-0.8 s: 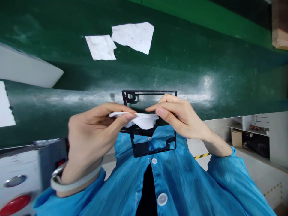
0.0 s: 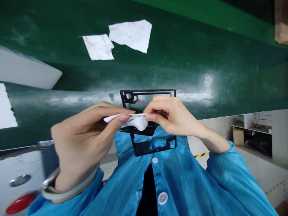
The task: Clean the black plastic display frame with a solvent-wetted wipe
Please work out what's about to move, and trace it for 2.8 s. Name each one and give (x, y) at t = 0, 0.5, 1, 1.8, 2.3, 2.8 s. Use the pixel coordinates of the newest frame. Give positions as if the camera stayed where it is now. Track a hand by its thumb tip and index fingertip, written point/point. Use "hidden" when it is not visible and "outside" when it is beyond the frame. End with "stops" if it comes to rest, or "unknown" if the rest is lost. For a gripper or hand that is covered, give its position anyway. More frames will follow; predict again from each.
crumpled white wipe: (133, 120) (143, 114) (144, 126) (162, 90) (154, 92) (141, 90)
right hand: (142, 115)/(145, 121) (144, 116)/(142, 115) (141, 135)/(140, 125) (165, 91)/(161, 96) (160, 88)/(158, 101) (145, 85)/(143, 99)

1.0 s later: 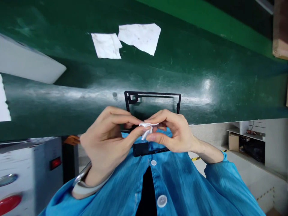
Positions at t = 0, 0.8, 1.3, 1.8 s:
crumpled white wipe: (147, 128) (165, 93) (158, 94) (145, 92)
left hand: (148, 124)/(142, 123) (130, 120)/(133, 100) unknown
right hand: (145, 137)/(144, 128) (169, 94)/(164, 99) (164, 91)/(161, 103) (150, 87)/(146, 100)

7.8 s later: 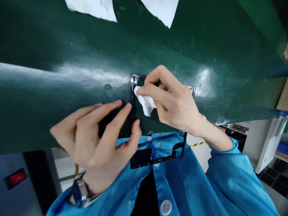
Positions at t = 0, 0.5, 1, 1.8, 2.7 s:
crumpled white wipe: (145, 101) (140, 89) (138, 94) (136, 94) hidden
right hand: (157, 89)/(139, 93) (148, 83)/(139, 94) (147, 87)/(143, 95) (146, 86)/(134, 96) (145, 90)/(133, 97)

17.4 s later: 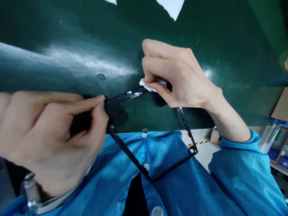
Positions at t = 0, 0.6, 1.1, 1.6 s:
crumpled white wipe: (148, 86) (162, 82) (151, 84) (186, 105)
right hand: (132, 74)/(146, 85) (167, 76)/(167, 80) (154, 69)/(154, 83) (190, 100)/(188, 104)

